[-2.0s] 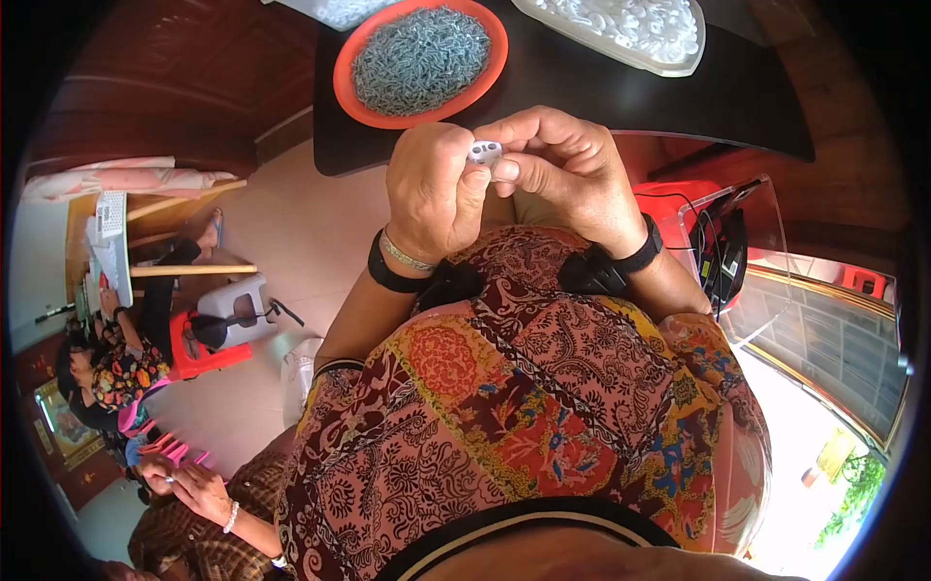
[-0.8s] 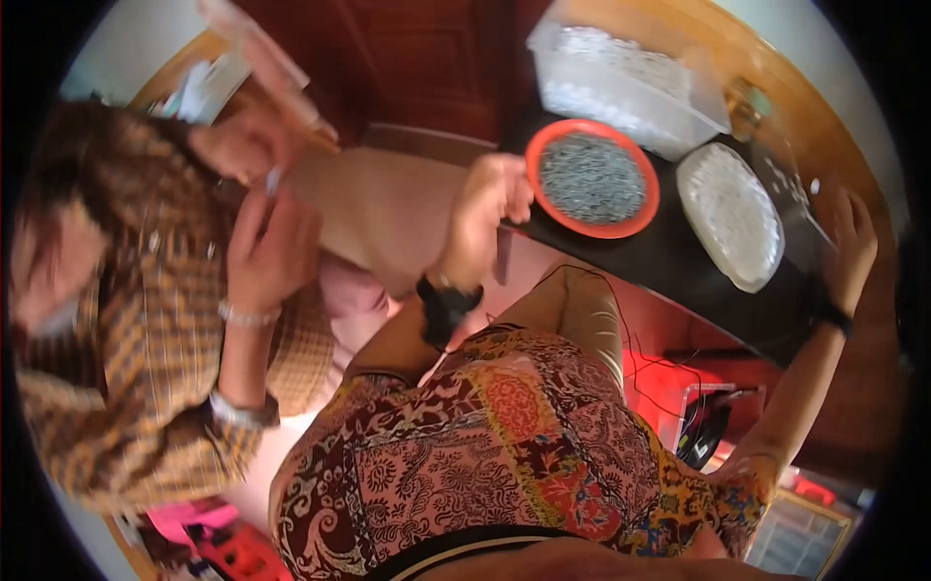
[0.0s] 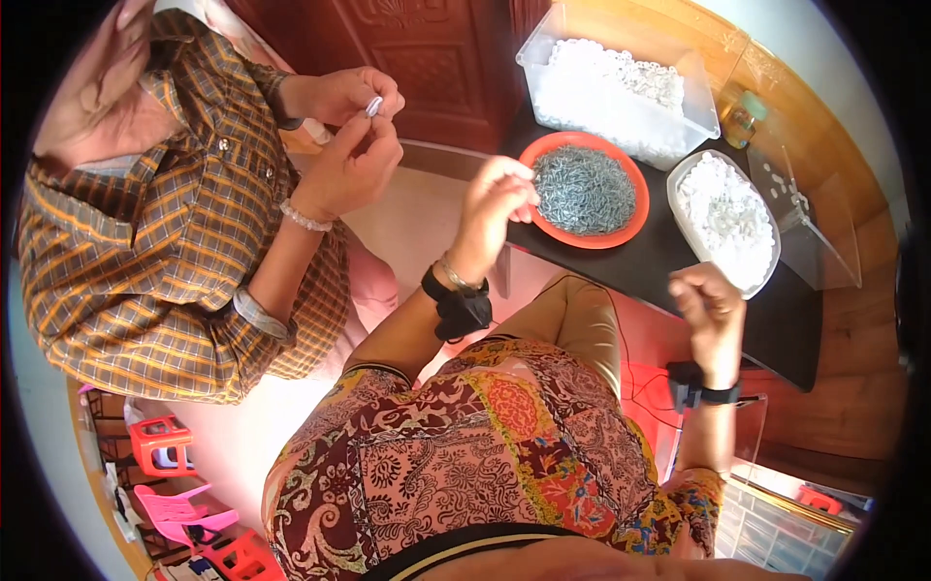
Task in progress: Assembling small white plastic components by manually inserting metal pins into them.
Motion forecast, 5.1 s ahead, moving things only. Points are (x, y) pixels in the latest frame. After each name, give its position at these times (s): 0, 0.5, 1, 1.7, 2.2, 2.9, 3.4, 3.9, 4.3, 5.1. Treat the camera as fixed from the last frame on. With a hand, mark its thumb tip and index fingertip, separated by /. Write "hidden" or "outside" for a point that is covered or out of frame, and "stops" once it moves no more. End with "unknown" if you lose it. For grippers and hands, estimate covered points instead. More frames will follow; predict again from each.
left hand: (518, 188)/(531, 178) (594, 262)/(589, 262) (578, 271)/(576, 273) (575, 271)/(579, 277) (565, 267)/(570, 271) (569, 264)/(573, 246) (540, 250)/(543, 255) (533, 248)/(538, 255) (530, 249)/(535, 255) (572, 261)/(575, 267)
right hand: (677, 284)/(676, 286) (698, 241)/(705, 225) (732, 215)/(733, 213) (733, 192)/(731, 188) (723, 196)/(721, 181) (427, 186)/(403, 164) (687, 172)/(689, 168) (657, 171)/(655, 166) (658, 171)/(664, 169) (717, 181)/(718, 183)

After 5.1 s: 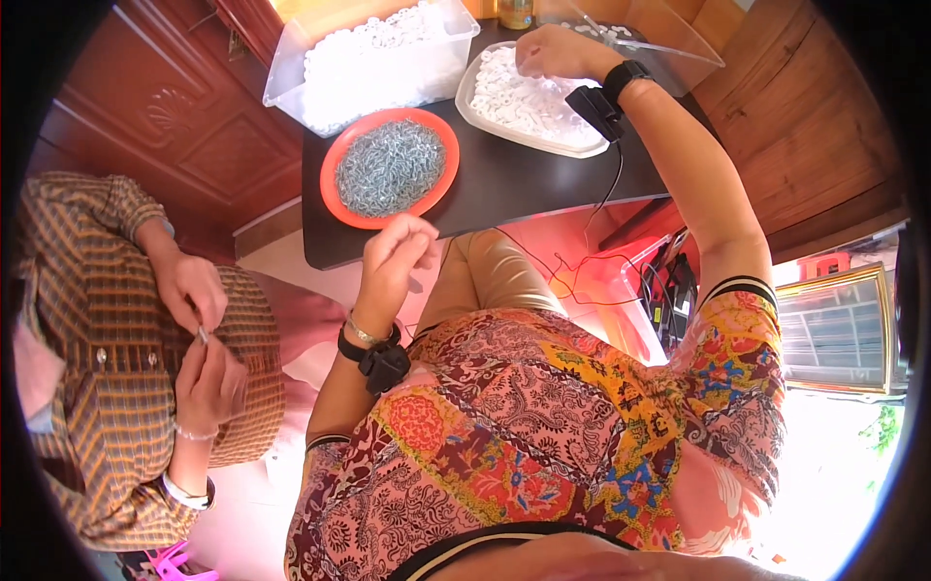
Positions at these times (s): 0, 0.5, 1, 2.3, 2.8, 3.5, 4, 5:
small white plastic component: hidden (480, 123) (360, 159) (321, 162) (322, 154) (332, 159) (329, 164) (343, 154)
left hand: (424, 236)/(432, 238) (469, 130)/(478, 138) (347, 161)/(365, 168) (309, 159)/(318, 160) (315, 158)/(330, 157) (325, 164)/(340, 166) (321, 164)/(334, 170) (340, 199)/(344, 158)
right hand: (525, 71)/(529, 73) (497, 128)/(494, 127) (448, 163)/(448, 162) (343, 180)/(323, 157) (344, 163)/(341, 153) (339, 156)/(346, 155) (341, 162)/(346, 167) (355, 156)/(357, 162)

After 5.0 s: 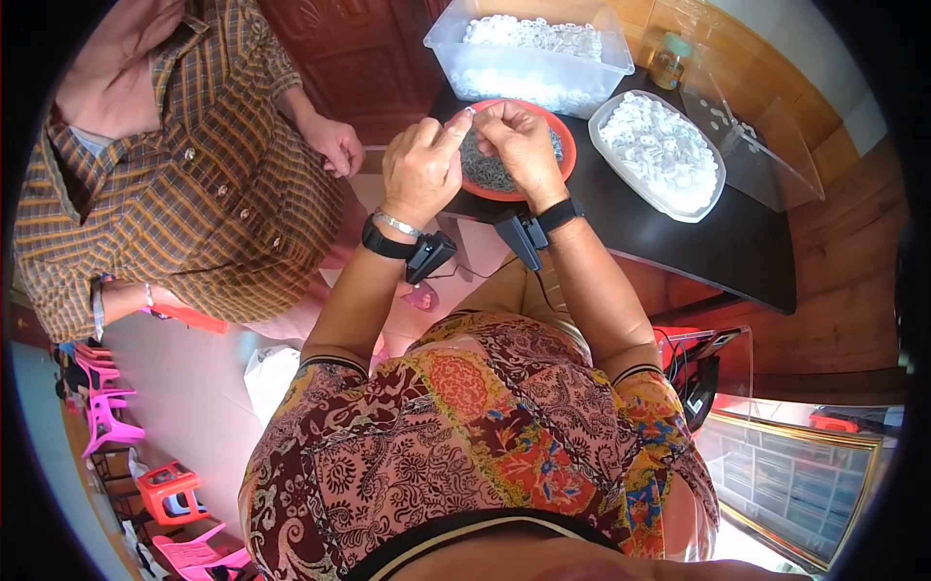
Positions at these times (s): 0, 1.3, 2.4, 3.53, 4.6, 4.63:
left hand: (450, 148)/(471, 115) (454, 196)/(461, 181) (466, 210)/(466, 207) (480, 207)/(482, 199) (412, 115)/(421, 115) (408, 117)/(418, 116)
right hand: (479, 119)/(478, 125) (472, 110)/(470, 118) (471, 180)/(471, 186) (483, 183)/(483, 188) (672, 148)/(669, 147) (673, 143)/(670, 142)

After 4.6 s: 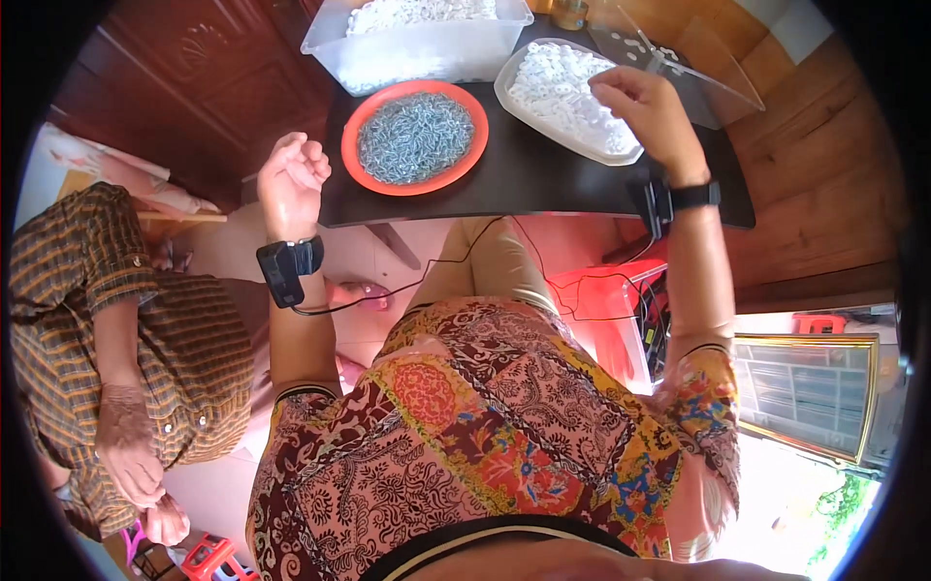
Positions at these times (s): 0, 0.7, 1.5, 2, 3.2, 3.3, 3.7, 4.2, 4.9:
small white plastic component: hidden hidden (420, 135) (394, 146) (282, 152) (280, 153) (283, 154) (285, 157) (297, 159)
left hand: (297, 141)/(307, 137) (294, 180)/(307, 175) (405, 124)/(423, 140) (382, 152)/(396, 151) (278, 157)/(284, 158) (277, 158)/(283, 158) (281, 159)/(288, 161) (281, 164)/(288, 162) (292, 162)/(295, 161)
right hand: (595, 91)/(591, 88) (558, 66)/(564, 63) (424, 116)/(422, 120) (401, 166)/(393, 139) (477, 182)/(470, 179) stops

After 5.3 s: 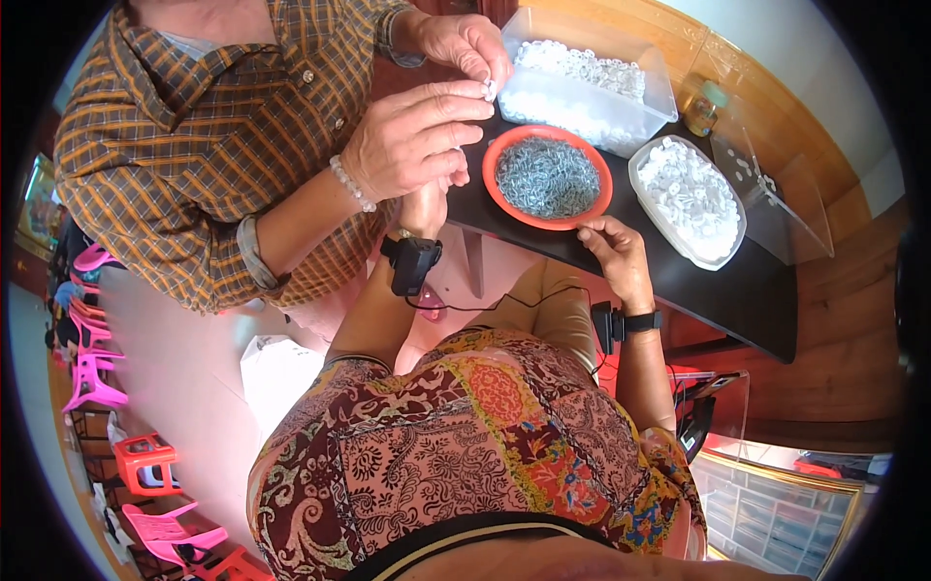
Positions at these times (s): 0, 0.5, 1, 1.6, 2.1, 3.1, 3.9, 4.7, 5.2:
small white plastic component: (474, 145) (502, 154) (524, 149) (497, 154) (532, 96) (524, 148) (509, 191) (495, 204) (551, 224)
left hand: (448, 136)/(454, 137) (489, 149)/(499, 158) (520, 150)/(530, 160) (490, 157)/(493, 163) (552, 108)/(549, 126) (522, 150)/(521, 164) (505, 187)/(504, 199) (491, 201)/(489, 213) (548, 218)/(546, 225)
right hand: (585, 231)/(581, 230) (571, 204)/(565, 177) (551, 184)/(540, 156) (620, 211)/(608, 221) (604, 225)/(592, 229) (594, 235)/(581, 239) (628, 244)/(624, 240) (696, 168)/(693, 156) (652, 184)/(642, 165)

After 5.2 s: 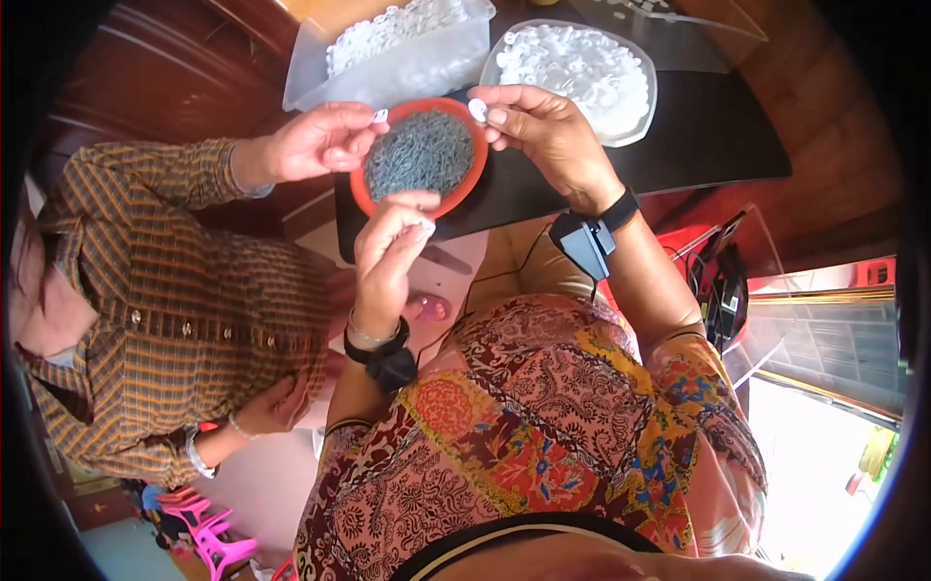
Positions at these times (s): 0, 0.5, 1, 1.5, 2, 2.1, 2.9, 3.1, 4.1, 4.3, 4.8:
small white plastic component: (426, 225) (451, 217) (441, 199) (446, 200) (437, 207) (441, 202) (385, 200) (380, 206) (375, 226) (376, 225) hidden
small white plastic component: (477, 109) (454, 144) (443, 125) (426, 131) (434, 134) (434, 131) (441, 120) (441, 125) hidden hidden hidden
left hand: (417, 224)/(424, 228) (450, 217)/(448, 215) (441, 201)/(437, 205) (443, 200)/(440, 203) (435, 210)/(431, 209) (438, 205)/(433, 204) (375, 203)/(391, 206) (370, 210)/(385, 214) (368, 229)/(379, 233) (366, 228)/(378, 230) (387, 168)/(399, 157)
right hand: (496, 109)/(476, 96) (473, 146)/(459, 128) (461, 125)/(439, 114) (445, 119)/(438, 124) (455, 129)/(446, 132) (454, 129)/(446, 131) (457, 118)/(450, 123) (457, 122)/(451, 126) (557, 60)/(551, 51) (566, 55)/(564, 34) (414, 177)/(392, 144)

